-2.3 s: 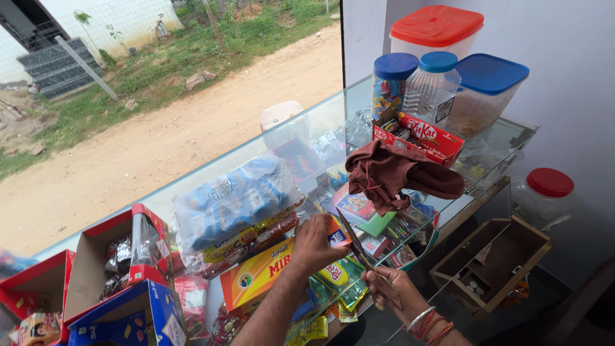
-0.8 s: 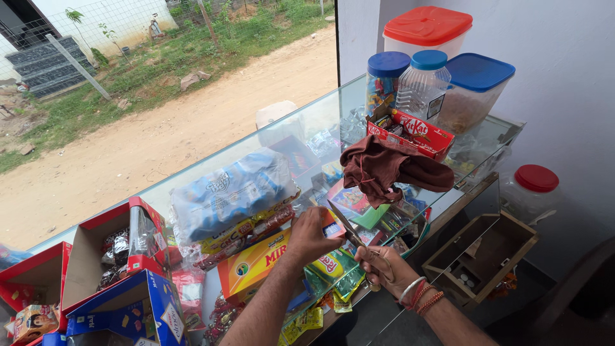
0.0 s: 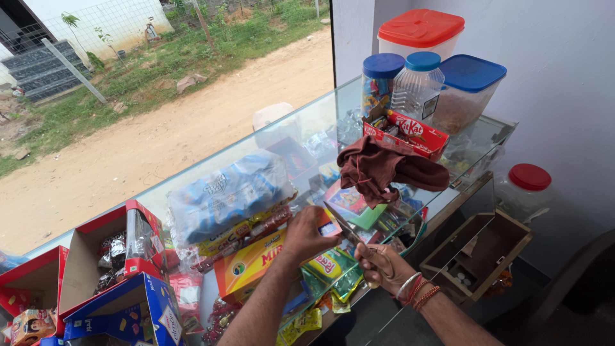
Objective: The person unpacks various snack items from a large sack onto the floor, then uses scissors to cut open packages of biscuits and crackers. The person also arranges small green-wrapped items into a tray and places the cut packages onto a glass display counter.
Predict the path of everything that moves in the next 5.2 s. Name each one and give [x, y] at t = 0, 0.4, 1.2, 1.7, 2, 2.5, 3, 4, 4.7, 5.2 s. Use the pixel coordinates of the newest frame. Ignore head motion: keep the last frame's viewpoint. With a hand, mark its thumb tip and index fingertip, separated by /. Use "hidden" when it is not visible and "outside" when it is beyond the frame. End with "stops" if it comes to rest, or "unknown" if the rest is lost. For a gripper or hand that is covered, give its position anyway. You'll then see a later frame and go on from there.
metal scissors with brass handles: [354, 239] [377, 233] [354, 208] hidden hidden hidden hidden hidden hidden [335, 216]
yellow and orange carton: [268, 257] [270, 253] [262, 246] [249, 254] [262, 242] [239, 256] [234, 266] [236, 267] [235, 270] [228, 264]
bunch of red and yellow sachet strips: hidden hidden hidden hidden hidden hidden hidden [291, 217] [281, 190] [312, 114]
left hand: [336, 240]/[321, 210] [336, 242]/[321, 211] [311, 245]/[297, 198] [303, 248]/[289, 207] [287, 257]/[264, 210] [285, 258]/[257, 216] [301, 250]/[278, 213] [295, 263]/[282, 205] [290, 263]/[273, 206] [280, 249]/[261, 202]
right hand: [364, 246]/[362, 261] [375, 249]/[381, 256] [360, 223]/[365, 213] [304, 203]/[304, 203] [294, 221]/[297, 216] [272, 198]/[273, 206] [283, 215]/[294, 214] [334, 188]/[335, 195] [347, 168]/[350, 158] [360, 79]/[374, 65]

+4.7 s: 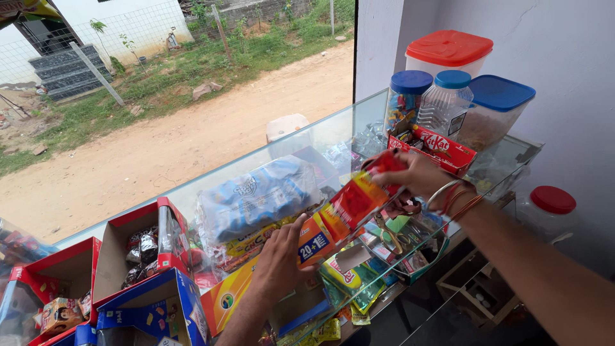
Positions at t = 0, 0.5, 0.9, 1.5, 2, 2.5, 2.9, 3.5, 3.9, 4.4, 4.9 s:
metal scissors with brass handles: hidden [379, 225] [379, 225] [379, 225] [379, 225] [379, 225] [379, 225] [388, 230] [406, 241] [407, 229] [383, 210]
yellow and orange carton: [263, 275] [257, 269] [276, 252] [283, 236] [269, 245] [271, 243] [287, 233] [280, 236] [276, 239] [274, 239] [266, 241]
bunch of red and yellow sachet strips: [362, 194] [394, 125] [382, 135] [349, 187] [334, 191] [364, 184] stops
left hand: [316, 271]/[302, 213] [307, 256]/[290, 208] [314, 252]/[296, 195] [293, 256]/[255, 188] [279, 263]/[239, 200] [282, 261]/[244, 197] [299, 257]/[274, 190] [294, 254]/[260, 195] [293, 245]/[255, 188] [288, 248]/[255, 181] [287, 254]/[248, 200]
right hand: [377, 179]/[377, 170] [398, 94]/[409, 81] [390, 107]/[410, 92] [369, 157]/[384, 136] [354, 206]/[350, 180] [399, 217]/[406, 210] [376, 243]/[387, 219] [383, 237]/[403, 250] [400, 259]/[413, 268] [417, 261]/[419, 262] [405, 242]/[402, 220]

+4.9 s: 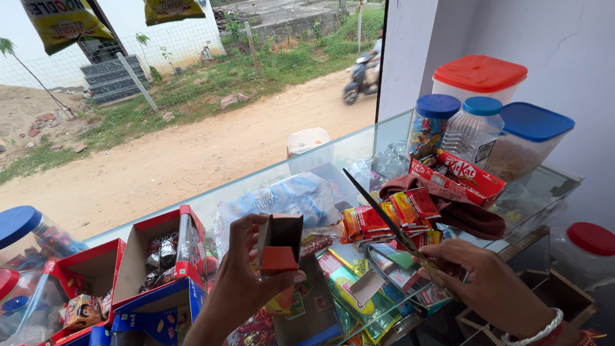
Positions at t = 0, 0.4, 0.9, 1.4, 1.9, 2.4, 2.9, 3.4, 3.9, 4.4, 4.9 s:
metal scissors with brass handles: [408, 246] [390, 225] [398, 251] [392, 251] [388, 242] [380, 238] [396, 239] [389, 240] [383, 238] [386, 236] [391, 235]
yellow and orange carton: [280, 259] [270, 257] [286, 254] [299, 248] [303, 239] [303, 238] [294, 247] [300, 248] [309, 230] [317, 223] [324, 223]
left hand: [300, 275]/[265, 216] [271, 259]/[257, 208] [284, 260]/[275, 206] [307, 263]/[301, 203] [307, 256]/[305, 198] [303, 251]/[292, 193] [278, 244]/[278, 202] [274, 225]/[284, 197] [336, 237]/[290, 201] [342, 235]/[299, 197] [347, 240]/[302, 197]
right hand: [422, 273]/[419, 249] [414, 249]/[408, 226] [433, 278]/[422, 245] [422, 276]/[417, 249] [410, 265]/[407, 242] [401, 260]/[402, 242] [420, 263]/[419, 243] [420, 265]/[413, 244] [412, 264]/[410, 238] [409, 264]/[409, 241] [413, 258]/[412, 237]

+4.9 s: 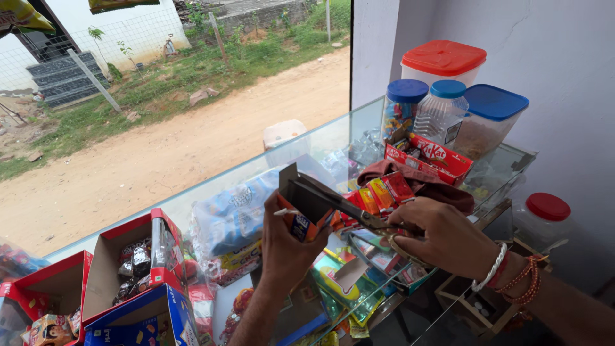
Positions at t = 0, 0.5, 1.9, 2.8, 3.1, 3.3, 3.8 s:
metal scissors with brass handles: [369, 221] [371, 222] [380, 244] [368, 245] [368, 245] [368, 245] [396, 245]
yellow and orange carton: [305, 213] [304, 212] [269, 264] [274, 272] [273, 272] [273, 271] [268, 290]
left hand: [328, 229]/[281, 189] [328, 229]/[288, 190] [294, 255]/[294, 208] [296, 268]/[307, 221] [295, 268]/[309, 222] [296, 267]/[308, 221] [268, 276]/[301, 245]
right hand: [394, 242]/[393, 221] [394, 241]/[395, 221] [403, 263]/[401, 255] [389, 264]/[388, 252] [380, 267]/[385, 260] [384, 266]/[386, 262] [422, 265]/[409, 247]

